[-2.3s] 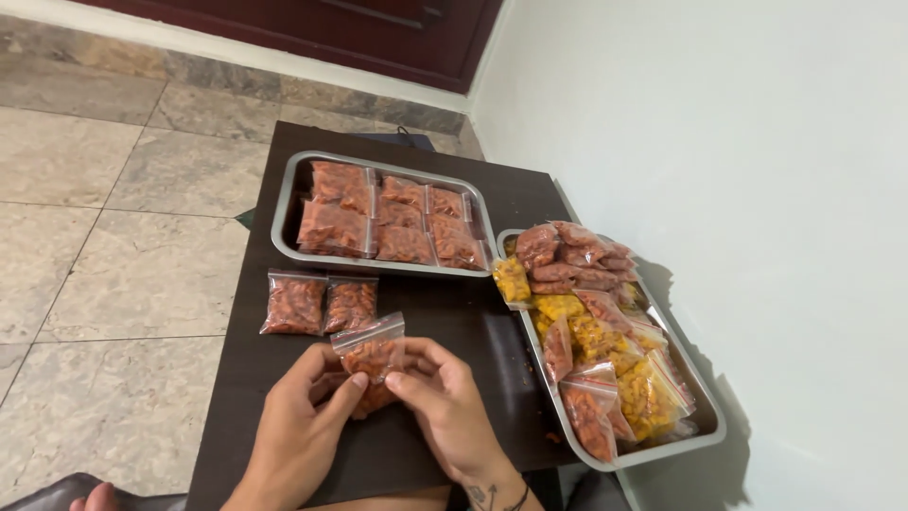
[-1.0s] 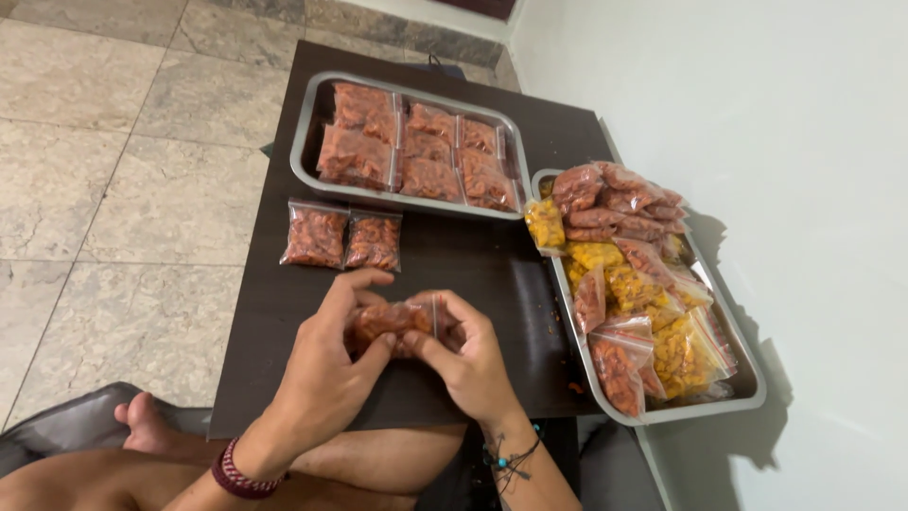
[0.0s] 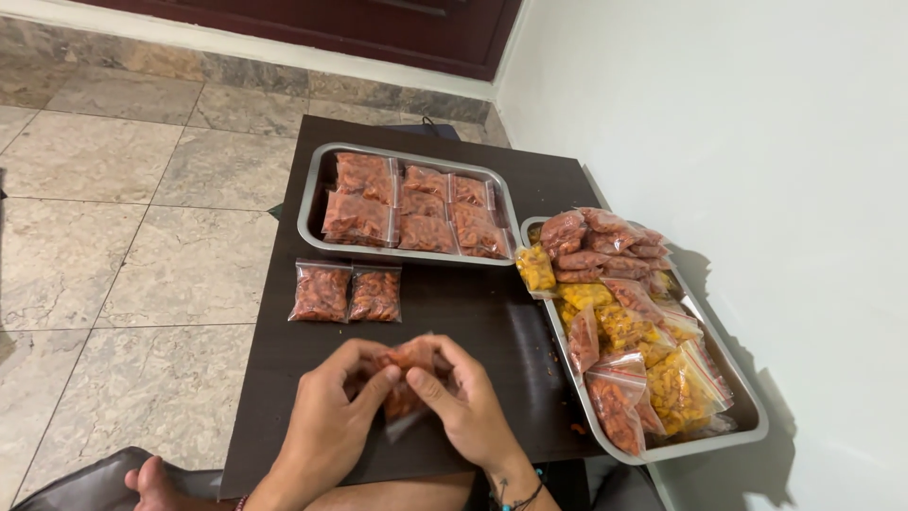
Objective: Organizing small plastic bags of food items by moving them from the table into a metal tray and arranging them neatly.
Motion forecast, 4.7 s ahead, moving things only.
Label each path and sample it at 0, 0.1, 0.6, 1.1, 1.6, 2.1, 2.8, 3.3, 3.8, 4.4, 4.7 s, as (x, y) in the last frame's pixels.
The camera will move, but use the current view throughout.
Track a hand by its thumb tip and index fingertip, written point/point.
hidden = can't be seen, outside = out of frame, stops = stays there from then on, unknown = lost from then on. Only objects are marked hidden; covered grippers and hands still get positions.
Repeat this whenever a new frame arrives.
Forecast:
small zip bag of red snacks: (406, 380) (405, 386) (395, 374) (392, 367) (409, 373) (402, 371) (401, 369) (402, 370) (405, 372) (424, 311) (421, 298)
left hand: (393, 378)/(394, 368) (397, 383)/(397, 349) (390, 383)/(375, 323) (395, 395)/(384, 325) (389, 395)/(389, 321) (395, 399)/(383, 317) (386, 387)/(371, 316) (394, 396)/(387, 321) (391, 390)/(375, 313) (382, 380)/(355, 315) (385, 381)/(362, 317)
right hand: (410, 376)/(401, 357) (413, 368)/(405, 369) (405, 385)/(405, 363) (408, 380)/(402, 351) (404, 392)/(410, 362) (412, 380)/(412, 357) (415, 378)/(414, 355) (416, 377)/(413, 340) (422, 374)/(422, 355) (437, 312)/(441, 306) (421, 340)/(409, 320)

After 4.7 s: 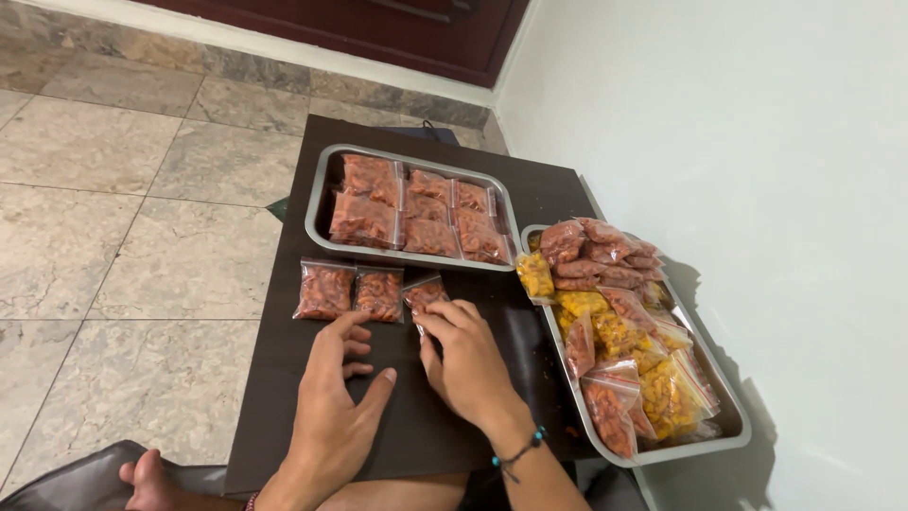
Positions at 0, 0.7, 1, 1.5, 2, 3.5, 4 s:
small zip bag of red snacks: (562, 240) (562, 240) (544, 227) (566, 194) (405, 345) (403, 379) (408, 376)
left hand: (389, 381)/(368, 316) (385, 378)/(370, 317) (382, 375)/(366, 320) (383, 380)/(371, 324) (386, 384)/(378, 340) (398, 400)/(395, 332) (402, 398)/(394, 328)
right hand: (425, 340)/(414, 320) (572, 218)/(553, 204) (541, 233)/(539, 228) (576, 197)/(577, 194) (409, 383)/(408, 343) (421, 394)/(414, 380) (421, 390)/(428, 367)

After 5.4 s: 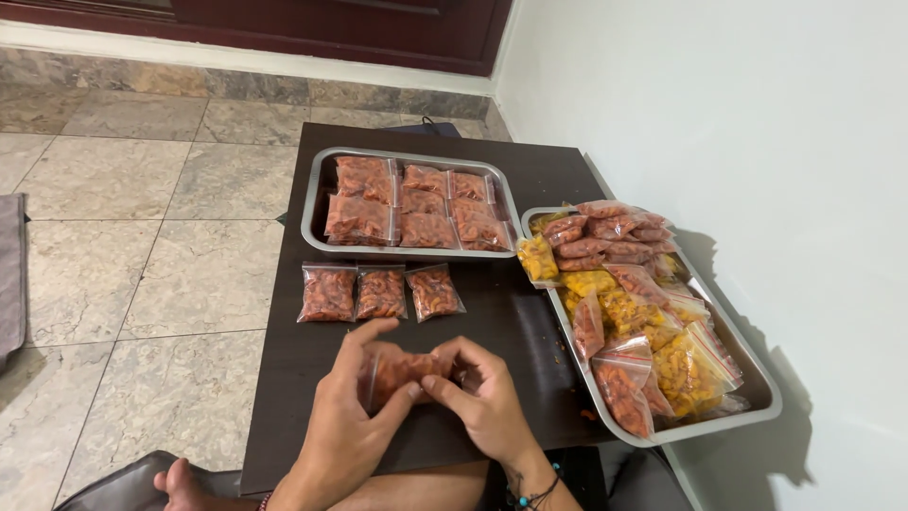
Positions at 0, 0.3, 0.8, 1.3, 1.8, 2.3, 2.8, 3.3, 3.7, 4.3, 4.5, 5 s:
small zip bag of red snacks: (433, 292) (433, 292) (433, 292) (433, 292) (433, 292) (433, 292) (433, 292) (425, 293) (426, 300) (422, 300) (423, 297) (412, 296)
small zip bag of red snacks: (402, 376) (407, 365) (414, 368) (423, 367) (409, 363) (420, 369) (479, 310) (491, 303) (481, 300) (464, 294) (466, 290) (465, 297)
left hand: (415, 395)/(392, 322) (414, 395)/(384, 318) (401, 378)/(388, 325) (405, 391)/(385, 321) (406, 389)/(378, 317) (407, 388)/(387, 318) (394, 380)/(377, 321) (384, 387)/(385, 333) (382, 392)/(388, 336) (380, 367)/(368, 307) (381, 370)/(363, 316) (368, 370)/(326, 306)
right hand: (428, 384)/(434, 375) (431, 380)/(427, 362) (429, 383)/(419, 372) (429, 381)/(423, 350) (424, 386)/(433, 371) (423, 390)/(425, 366) (488, 337)/(483, 306) (432, 342)/(419, 301) (477, 357)/(469, 322) (444, 342)/(426, 299) (445, 342)/(429, 298) (405, 348)/(375, 299)

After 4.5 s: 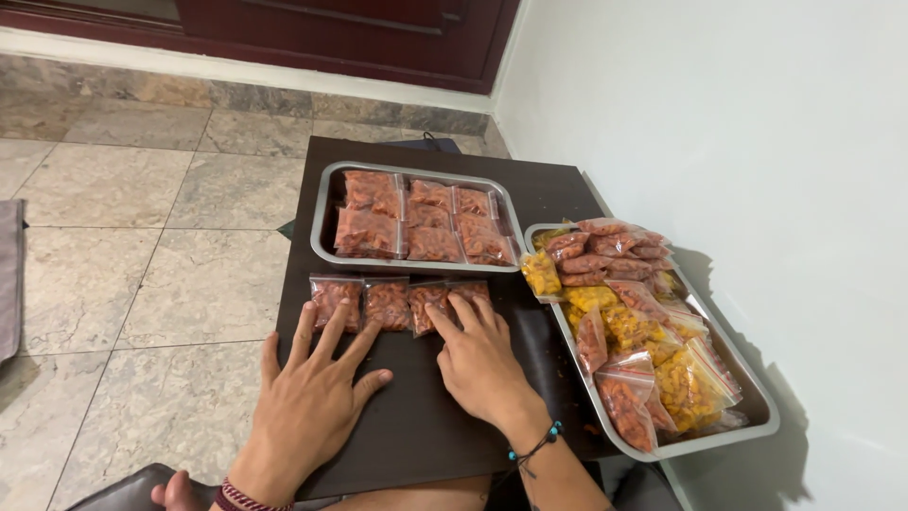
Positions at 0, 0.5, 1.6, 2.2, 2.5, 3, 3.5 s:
small zip bag of red snacks: (603, 227) (603, 227) hidden (552, 195) (430, 299) (404, 366) (411, 370)
left hand: (388, 378)/(370, 325) (374, 378)/(334, 314) (367, 369)/(339, 314) (368, 366)/(337, 313) (391, 380)/(368, 322) (396, 380)/(391, 344) (408, 396)/(392, 331)
right hand: (449, 351)/(434, 308) (410, 356)/(381, 308) (598, 239)/(556, 225) (585, 201)/(570, 182) (479, 309)/(471, 293) (423, 394)/(414, 339) (427, 382)/(419, 379)

